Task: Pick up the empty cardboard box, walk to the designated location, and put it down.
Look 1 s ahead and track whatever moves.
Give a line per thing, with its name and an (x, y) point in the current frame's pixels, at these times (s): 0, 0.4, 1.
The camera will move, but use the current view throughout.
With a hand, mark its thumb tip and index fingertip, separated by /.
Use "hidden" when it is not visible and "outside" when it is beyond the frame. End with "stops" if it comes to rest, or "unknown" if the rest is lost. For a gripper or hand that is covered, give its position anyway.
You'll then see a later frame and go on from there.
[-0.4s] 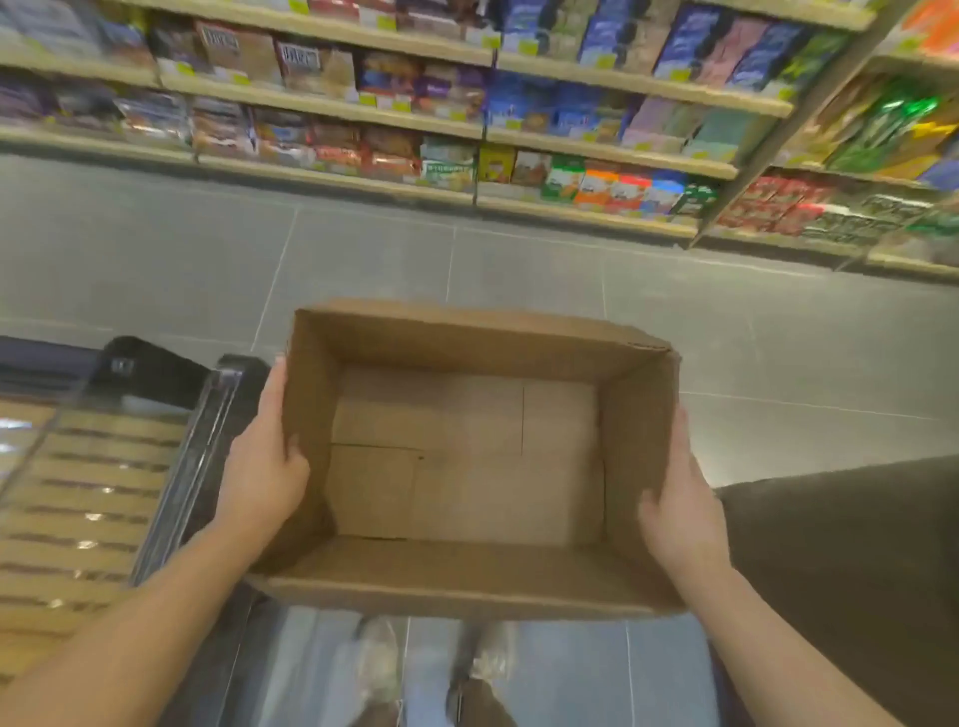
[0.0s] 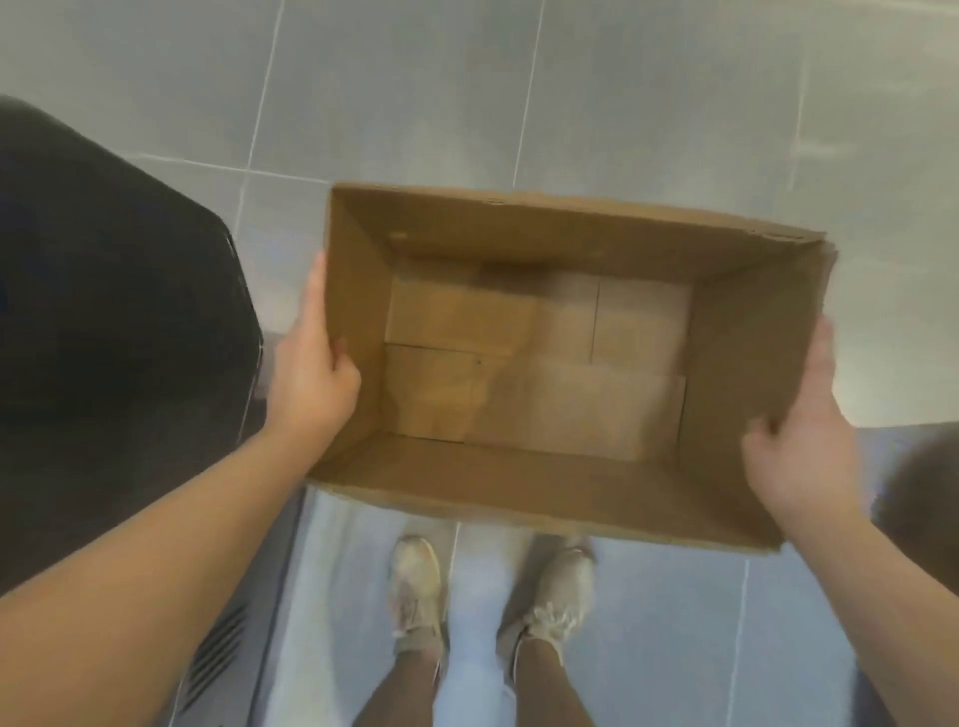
empty open brown cardboard box: (557, 364) (514, 397) (508, 403)
left hand: (343, 339)/(311, 245) (374, 372)/(363, 315) (382, 389)/(374, 333)
right hand: (766, 419)/(831, 319) (645, 441)/(679, 376) (630, 448)/(657, 387)

